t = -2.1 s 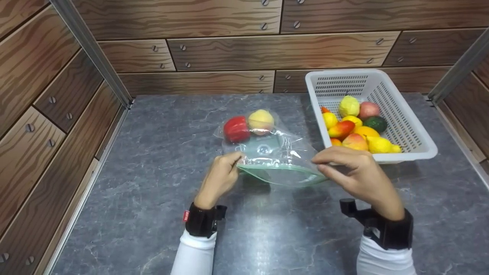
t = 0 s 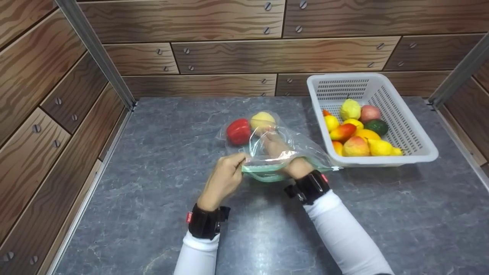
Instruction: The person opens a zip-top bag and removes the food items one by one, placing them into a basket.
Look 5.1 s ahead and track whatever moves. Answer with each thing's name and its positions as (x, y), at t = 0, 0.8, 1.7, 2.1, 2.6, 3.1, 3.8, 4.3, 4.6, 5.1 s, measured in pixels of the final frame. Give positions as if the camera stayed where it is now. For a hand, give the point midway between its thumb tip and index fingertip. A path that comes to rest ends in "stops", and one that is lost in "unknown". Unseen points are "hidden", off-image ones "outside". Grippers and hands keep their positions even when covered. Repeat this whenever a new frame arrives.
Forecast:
yellow peach with pink blush: (263, 123) (261, 122) (267, 133) (269, 136) (270, 147) (274, 164) (278, 169) stops
right hand: (267, 147) (266, 137) (272, 132) (273, 136) (273, 146) (277, 167) (282, 170) stops

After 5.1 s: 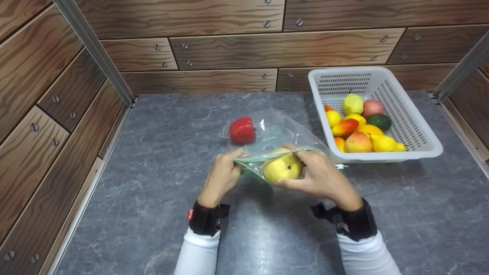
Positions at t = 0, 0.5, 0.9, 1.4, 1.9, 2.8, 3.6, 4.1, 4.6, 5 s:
yellow peach with pink blush: (282, 167) (285, 169) (289, 169) (304, 164) (324, 149) (340, 123) (349, 108) stops
right hand: (287, 167) (290, 171) (292, 170) (312, 164) (334, 150) (347, 125) (354, 109) stops

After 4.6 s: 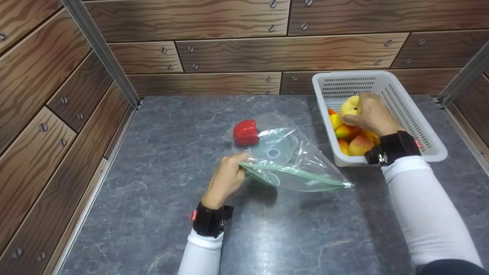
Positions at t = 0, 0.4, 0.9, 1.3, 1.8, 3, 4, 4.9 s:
yellow peach with pink blush: (353, 109) (352, 109) (334, 100) stops
right hand: (354, 116) (357, 115) (352, 113) (345, 104) (326, 140) (298, 192) (290, 182) (283, 170)

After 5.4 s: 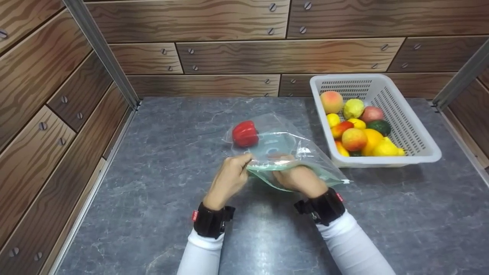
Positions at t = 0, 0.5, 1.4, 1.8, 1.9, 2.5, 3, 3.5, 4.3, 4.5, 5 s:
clear zip-top bag with green seal: (281, 152) (279, 151) (274, 149) (272, 150) (271, 150) (269, 151) (269, 151) (269, 150) (270, 149) (271, 148) (276, 148)
red bell pepper: (245, 134) (245, 134) (245, 134) (239, 136) (239, 136) (249, 133) (247, 137) (250, 141) (261, 146) (266, 146) (272, 149)
left hand: (258, 169) (261, 167) (265, 170) (265, 170) (265, 170) (268, 174) (268, 176) (268, 176) (264, 174) (260, 174) (256, 173)
right hand: (283, 161) (273, 159) (252, 154) (250, 152) (250, 152) (260, 142) (256, 147) (259, 147) (268, 153) (271, 154) (275, 152)

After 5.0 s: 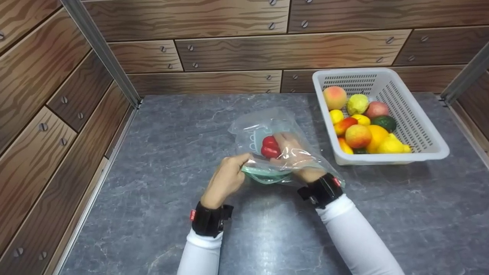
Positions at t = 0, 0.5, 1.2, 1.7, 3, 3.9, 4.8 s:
red bell pepper: (273, 147) (279, 157) (279, 171) (289, 169) (293, 173) (303, 165) (340, 137)
left hand: (257, 172) (251, 169) (249, 167) (245, 165) (249, 167) stops
right hand: (277, 150) (287, 162) (283, 175) (294, 171) (295, 177) (307, 167) (343, 139)

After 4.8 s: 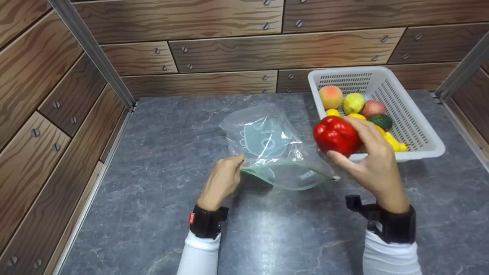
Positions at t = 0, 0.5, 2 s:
red bell pepper: (336, 137) (350, 127) (351, 97)
right hand: (339, 139) (353, 129) (356, 102)

